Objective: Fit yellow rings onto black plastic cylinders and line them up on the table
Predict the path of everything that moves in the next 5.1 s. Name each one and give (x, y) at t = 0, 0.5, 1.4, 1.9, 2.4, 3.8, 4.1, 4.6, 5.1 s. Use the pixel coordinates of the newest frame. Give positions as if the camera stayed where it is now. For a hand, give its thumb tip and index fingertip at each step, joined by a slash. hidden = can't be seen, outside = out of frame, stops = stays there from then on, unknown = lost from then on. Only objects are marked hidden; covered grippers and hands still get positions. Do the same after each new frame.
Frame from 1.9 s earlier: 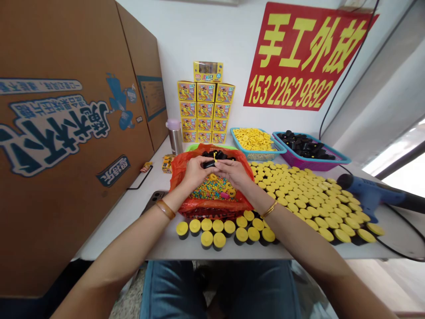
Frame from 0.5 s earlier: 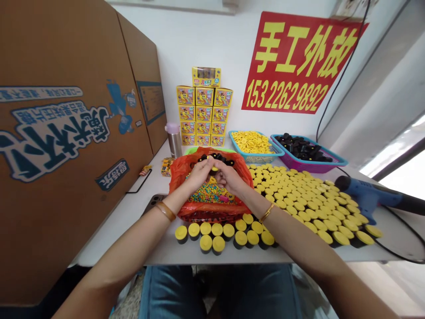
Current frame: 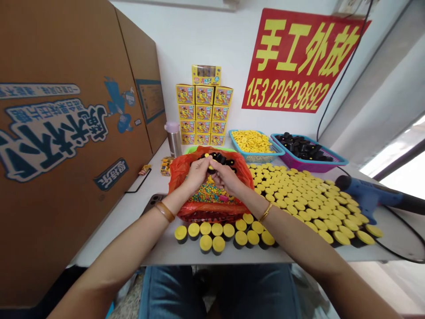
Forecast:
pink scoop: (224, 198) (224, 198) (224, 198) (224, 198) (224, 198) hidden (211, 173) (214, 183) (216, 193)
black plastic cylinder: (211, 171) (215, 170) (223, 165) (259, 163) hidden hidden hidden hidden hidden
yellow round lid: (211, 167) (215, 166) (227, 162) (258, 160) hidden hidden hidden hidden hidden
black plastic cylinder: hidden hidden hidden hidden hidden (198, 164) (202, 169) (203, 173) (200, 165)
left hand: (212, 156)/(211, 169) (221, 169)/(221, 163) (221, 175)/(218, 155) (206, 165)/(206, 164) unknown
right hand: (210, 160)/(216, 175) (216, 155)/(218, 177) (221, 161)/(223, 157) (258, 163)/(258, 159) (237, 163)/(237, 166) (209, 197)/(205, 199) (211, 178)/(210, 172) (211, 169)/(209, 171) (214, 184)/(211, 182)

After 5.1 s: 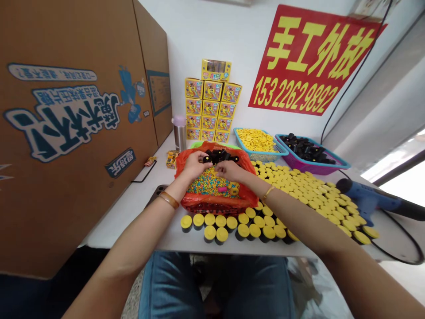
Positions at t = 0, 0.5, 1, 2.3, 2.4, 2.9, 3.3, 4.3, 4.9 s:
black plastic cylinder: (206, 159) (212, 162) (212, 164) (219, 158) (219, 160) (219, 166) (221, 164) (218, 165) hidden
yellow round lid: hidden hidden (220, 165) (223, 155) (221, 156) (219, 163) (222, 160) (224, 163) hidden
left hand: (215, 167)/(209, 159) (218, 171)/(215, 159) (221, 171)/(220, 163) (226, 161)/(225, 156) (223, 161)/(225, 152) (222, 168)/(226, 155) (224, 155)/(224, 162) (223, 173)/(222, 166) (207, 163)/(207, 163)
right hand: (218, 179)/(215, 177) (217, 161)/(215, 159) (216, 158)/(219, 163) (228, 147)/(223, 164) (225, 149)/(221, 165) (220, 161)/(220, 171) (222, 158)/(221, 166) (218, 166)/(220, 159) (277, 163)/(276, 161)

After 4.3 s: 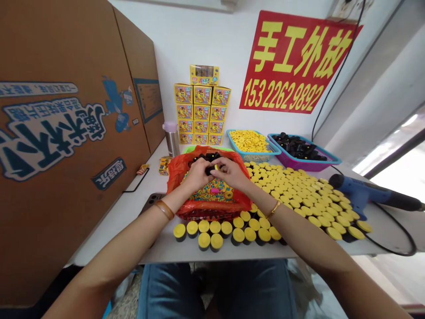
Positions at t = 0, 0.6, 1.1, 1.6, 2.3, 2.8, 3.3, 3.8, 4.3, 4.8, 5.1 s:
pink scoop: (214, 191) (214, 191) (214, 191) (217, 191) (203, 188) (215, 171) (213, 168) (218, 193) stops
black plastic cylinder: hidden hidden hidden (197, 163) (194, 164) (208, 176) (208, 175) (204, 172) (206, 171) (206, 171) (213, 174)
left hand: (216, 177)/(215, 170) (200, 167)/(199, 168) (199, 167)/(205, 159) (200, 158)/(204, 161) (204, 163)/(199, 165) (216, 185)/(212, 177) (215, 184)/(212, 177) (211, 173)/(211, 170) (214, 181)/(209, 169) (215, 175)/(216, 171) (216, 172)/(212, 164)
right hand: (209, 170)/(212, 164) (270, 163)/(269, 161) (250, 161)/(247, 163) (215, 191)/(213, 192) (204, 196)/(203, 191) (216, 173)/(211, 172) (214, 168)/(211, 169) (231, 190)/(226, 186) (213, 171)/(211, 174) (213, 165)/(215, 170) (213, 161)/(211, 177)

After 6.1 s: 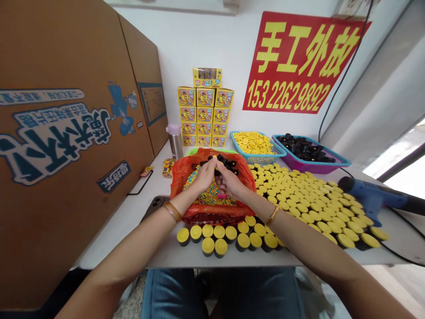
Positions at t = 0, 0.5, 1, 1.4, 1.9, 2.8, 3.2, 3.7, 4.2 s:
black plastic cylinder: (217, 173) (220, 172) (221, 171) (220, 170) (219, 172) (220, 168) (274, 155) hidden hidden
yellow round lid: (221, 168) (222, 168) (222, 167) (223, 166) (219, 167) (219, 163) (273, 152) hidden hidden
right hand: (217, 160)/(216, 176) (221, 158)/(222, 174) (220, 161)/(223, 174) (225, 157)/(225, 177) (219, 162)/(221, 177) (220, 159)/(219, 173) (261, 156)/(265, 155) (281, 163)/(283, 166) (243, 173)/(240, 172)

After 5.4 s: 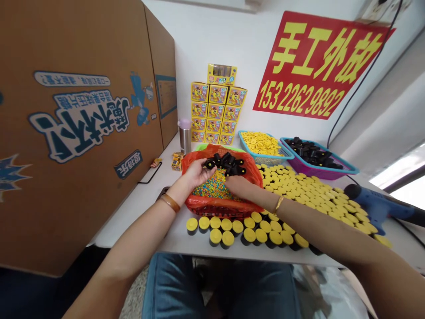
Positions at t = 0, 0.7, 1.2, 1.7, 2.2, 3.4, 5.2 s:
pink scoop: hidden (232, 168) (229, 169) (233, 179) (233, 192) stops
black plastic cylinder: (209, 165) (218, 169) (223, 173) (216, 165) (211, 162) (211, 165) (233, 167)
left hand: (209, 161)/(212, 160) (228, 175)/(227, 166) (229, 182)/(227, 173) (224, 172)/(221, 165) (219, 166)/(215, 160) (220, 170)/(218, 162) (237, 154)/(234, 165)

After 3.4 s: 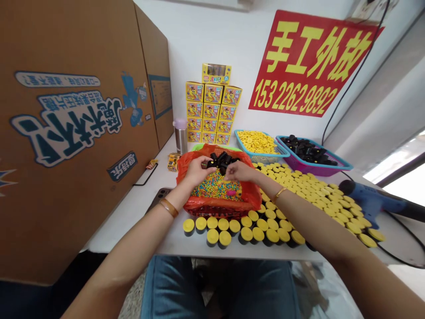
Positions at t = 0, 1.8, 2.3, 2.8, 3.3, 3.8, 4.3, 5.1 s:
black plastic cylinder: (207, 165) (229, 166) (230, 167) (232, 165) (231, 163) (231, 166) (292, 160) hidden
left hand: (216, 169)/(214, 162) (233, 153)/(230, 164) (233, 153)/(231, 164) (232, 156)/(232, 161) (238, 164)/(234, 155) (231, 154)/(228, 163) (230, 157)/(228, 161) unknown

